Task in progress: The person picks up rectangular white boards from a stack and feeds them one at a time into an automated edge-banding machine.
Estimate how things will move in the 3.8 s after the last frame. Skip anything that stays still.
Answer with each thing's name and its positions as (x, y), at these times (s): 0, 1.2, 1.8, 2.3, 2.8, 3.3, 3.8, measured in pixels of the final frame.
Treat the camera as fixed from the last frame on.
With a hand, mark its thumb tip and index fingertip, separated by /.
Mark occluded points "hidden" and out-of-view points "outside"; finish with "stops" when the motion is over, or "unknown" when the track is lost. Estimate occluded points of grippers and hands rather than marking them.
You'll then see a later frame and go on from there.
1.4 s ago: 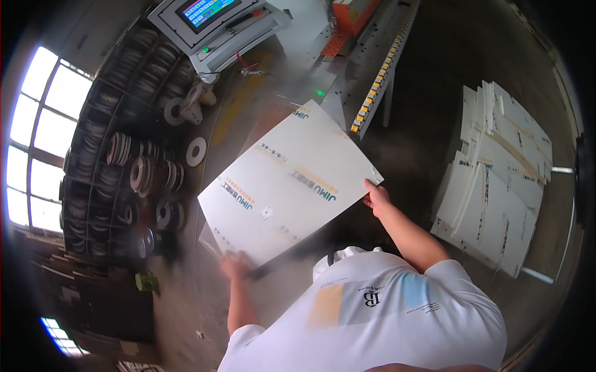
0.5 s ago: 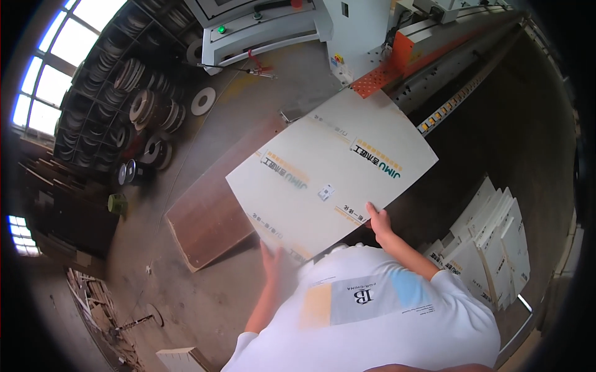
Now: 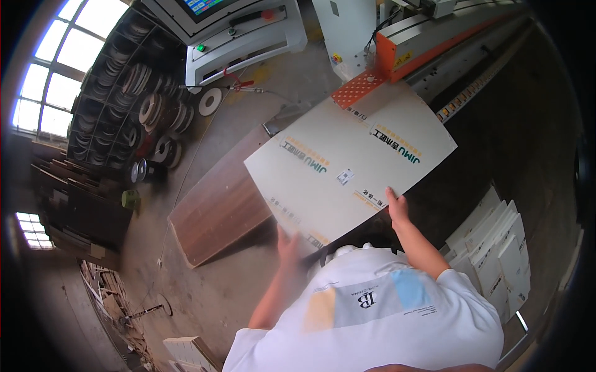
large white printed board: (352, 163) (469, 94) stops
large white printed board: (473, 281) (405, 309) (412, 306) (404, 289) (388, 258) (344, 201) (317, 177)
left hand: (299, 232)/(282, 221) (336, 213)/(341, 211) (371, 255)/(370, 253) (372, 239)/(367, 236) (330, 212)/(324, 216) (269, 222)/(277, 223) (261, 216)/(268, 215)
right hand: (388, 189)/(387, 191) (357, 294)/(353, 297) (358, 290)/(355, 279) (360, 300)/(357, 290) (379, 303)/(375, 292) (398, 231)/(391, 228) (361, 207)/(361, 200)

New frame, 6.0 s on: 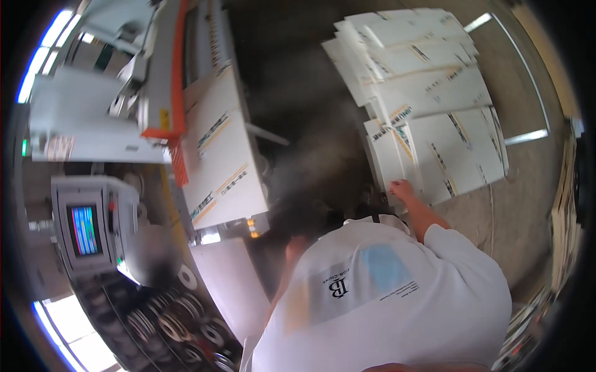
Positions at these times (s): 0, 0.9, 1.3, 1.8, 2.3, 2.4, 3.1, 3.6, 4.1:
white printed board: (456, 153) (465, 138) (460, 138) (382, 161) (277, 207) (261, 222) (204, 254) (206, 242) (205, 230)
left hand: (303, 239)/(305, 240) (330, 187)/(332, 188) (357, 171)/(358, 175) (307, 187)/(307, 193) (287, 248)/(294, 244) (288, 257)/(294, 251) (297, 253)/(280, 255) (301, 220)/(273, 212) (297, 216)/(269, 207)
right hand: (391, 184)/(392, 189) (415, 197)/(402, 196) (379, 200)/(366, 203) (419, 202)/(409, 199) (378, 146)/(371, 154) (357, 142)/(351, 150) (296, 199)/(295, 188) (301, 189)/(298, 184) (402, 190)/(402, 190)

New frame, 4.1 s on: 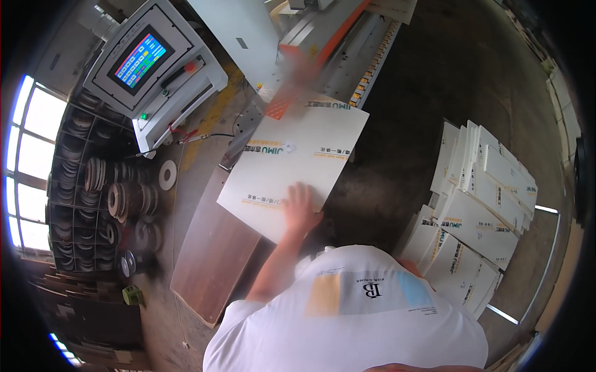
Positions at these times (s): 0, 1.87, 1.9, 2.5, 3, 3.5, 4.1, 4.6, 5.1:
white printed board: (294, 166) (387, 23) stops
small white printed board: (463, 274) (463, 274) (463, 274) (448, 252) (429, 238) (372, 192) (292, 177) (282, 169) (278, 155)
left hand: (319, 212)/(306, 186) (314, 221)/(314, 215) (316, 221)/(317, 215) (382, 232)/(381, 230) (379, 225)/(382, 223) (307, 229)/(309, 225) (281, 240)/(263, 233) (303, 206)/(290, 183) (300, 192)/(287, 169)
right hand: (397, 260)/(396, 260) (403, 255)/(413, 258) (403, 264)/(411, 271) (396, 261)/(386, 254) (409, 279)/(407, 273) (405, 217)/(401, 215) (342, 177)/(340, 177) (387, 230)/(389, 228) (386, 253)/(389, 249)

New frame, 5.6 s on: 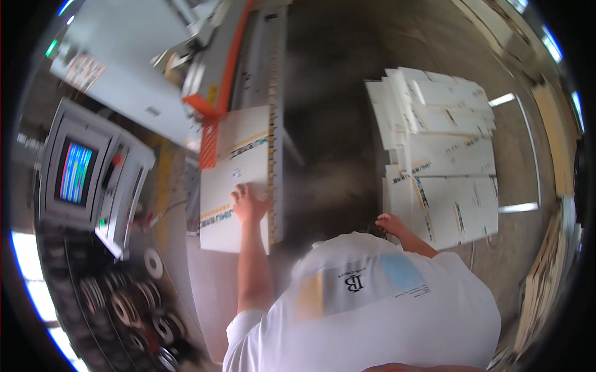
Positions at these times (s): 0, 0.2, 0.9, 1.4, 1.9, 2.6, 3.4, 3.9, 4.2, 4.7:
small white printed board: (237, 177) (236, 159) (266, 41) (266, 41) (266, 41) (266, 41) (266, 41) hidden hidden hidden
narrow white printed board: (450, 95) (450, 95) (450, 95) (451, 87) (428, 87) (336, 168) (237, 214) (233, 215) (231, 209) (232, 206)
left hand: (267, 200)/(246, 184) (263, 182)/(243, 166) (303, 197)/(301, 188) (318, 230)/(313, 225) (360, 149)/(359, 149) (281, 227)/(282, 223) (249, 260)/(239, 259) (253, 219)/(247, 213) (247, 210)/(241, 205) (247, 208)/(242, 202)
right hand: (376, 222)/(378, 219) (376, 224)/(378, 222) (399, 170)/(397, 172) (422, 111)/(419, 115) (382, 150)/(378, 150) (382, 151)/(373, 153) (286, 181)/(282, 185) (401, 196)/(402, 199) (409, 215)/(409, 213) (378, 198)/(377, 199)

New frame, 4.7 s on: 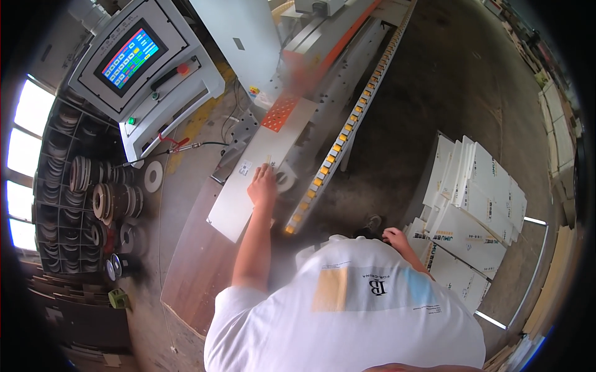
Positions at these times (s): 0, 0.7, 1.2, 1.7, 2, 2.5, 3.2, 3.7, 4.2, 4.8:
narrow white printed board: (263, 167) (269, 118) (285, 87) hidden hidden hidden hidden hidden hidden hidden
long white printed board: (494, 184) (494, 184) (494, 184) (499, 153) (500, 156) (492, 182) (462, 177) (393, 190) (313, 187) (266, 192)
left hand: (272, 175)/(270, 168) (276, 131)/(276, 122) (339, 215)/(340, 213) (318, 250)/(312, 247) (322, 244)/(317, 241) (328, 217)/(325, 214) (382, 182)/(378, 185) (305, 193)/(307, 198) (233, 244)/(239, 246) (277, 220)/(265, 211)
right hand: (386, 231)/(385, 231) (387, 241)/(385, 242) (427, 189)/(428, 191) (457, 145)/(467, 135) (450, 153)/(456, 148) (460, 223)/(455, 231) (402, 210)/(393, 208) (424, 217)/(417, 219) (363, 181)/(360, 186) (336, 187)/(333, 187)

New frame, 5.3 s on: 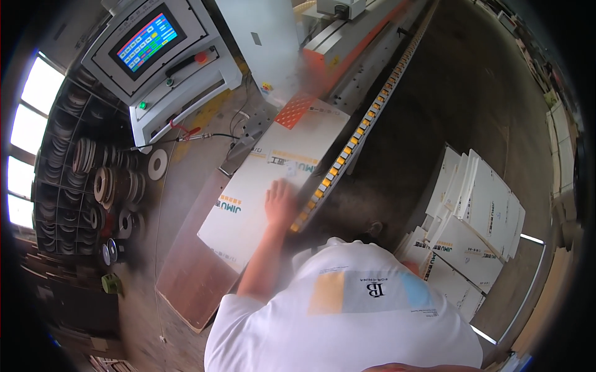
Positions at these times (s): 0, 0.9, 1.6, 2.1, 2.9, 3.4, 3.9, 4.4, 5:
long white printed board: (273, 181) (281, 156) (308, 91) (308, 91) hidden hidden hidden hidden hidden
wide white printed board: (492, 205) (492, 205) (492, 205) (492, 194) (462, 196) (409, 192) (323, 192) (301, 205) (299, 183)
left hand: (296, 198)/(289, 184) (316, 149)/(318, 137) (331, 218)/(335, 208) (344, 210)/(346, 204) (373, 182)/(368, 192) (308, 214)/(314, 221) (272, 251)/(263, 250) (322, 236)/(312, 213) (322, 223)/(312, 198)
right hand: (400, 262)/(400, 265) (387, 268)/(387, 268) (429, 220)/(424, 220) (442, 215)/(432, 212) (430, 253)/(422, 247) (423, 237)/(414, 235) (380, 183)/(372, 182) (369, 221)/(369, 218) (393, 250)/(395, 249)

